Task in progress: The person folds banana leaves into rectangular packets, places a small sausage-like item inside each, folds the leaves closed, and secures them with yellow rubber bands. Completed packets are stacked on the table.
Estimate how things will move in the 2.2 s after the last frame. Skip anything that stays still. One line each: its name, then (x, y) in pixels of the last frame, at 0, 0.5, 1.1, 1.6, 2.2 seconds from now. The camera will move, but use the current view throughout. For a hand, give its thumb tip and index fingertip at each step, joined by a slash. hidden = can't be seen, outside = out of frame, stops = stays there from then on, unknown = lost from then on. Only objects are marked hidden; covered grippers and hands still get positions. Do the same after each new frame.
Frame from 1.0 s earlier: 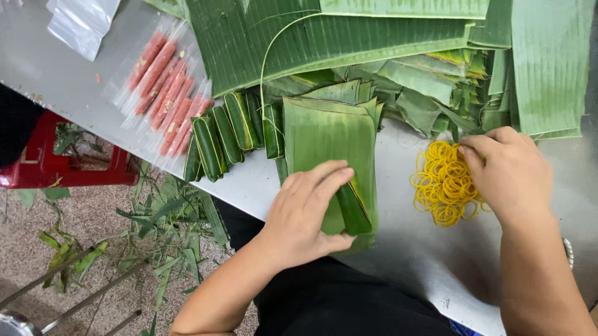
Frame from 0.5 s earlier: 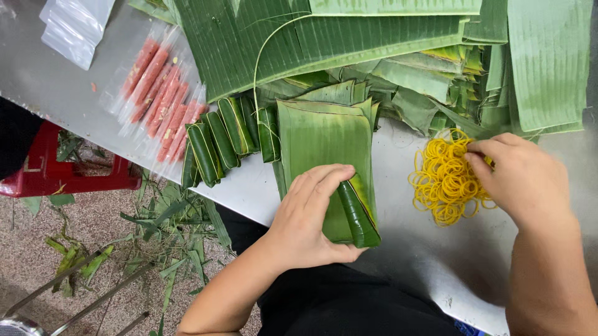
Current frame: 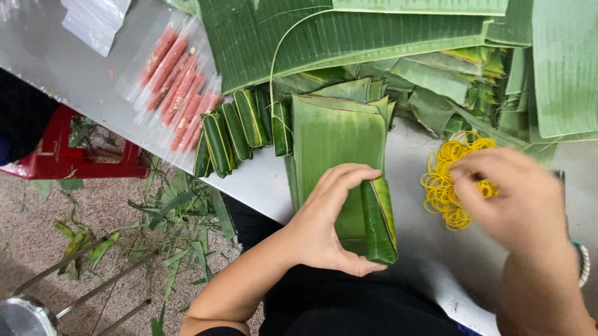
folded banana leaf packet: (378, 220) (367, 214) (292, 169) (349, 200) (321, 247)
yellow rubber band: hidden hidden (340, 205) (371, 212) (331, 240)
left hand: (375, 267)/(373, 177) (359, 246)/(356, 164) (324, 213)/(295, 142) (365, 233)/(327, 158) (317, 285)/(323, 194)
right hand: (459, 176)/(461, 172) (387, 201)/(388, 199) (399, 262)/(377, 258) (368, 228)/(345, 202) (355, 195)/(343, 203)

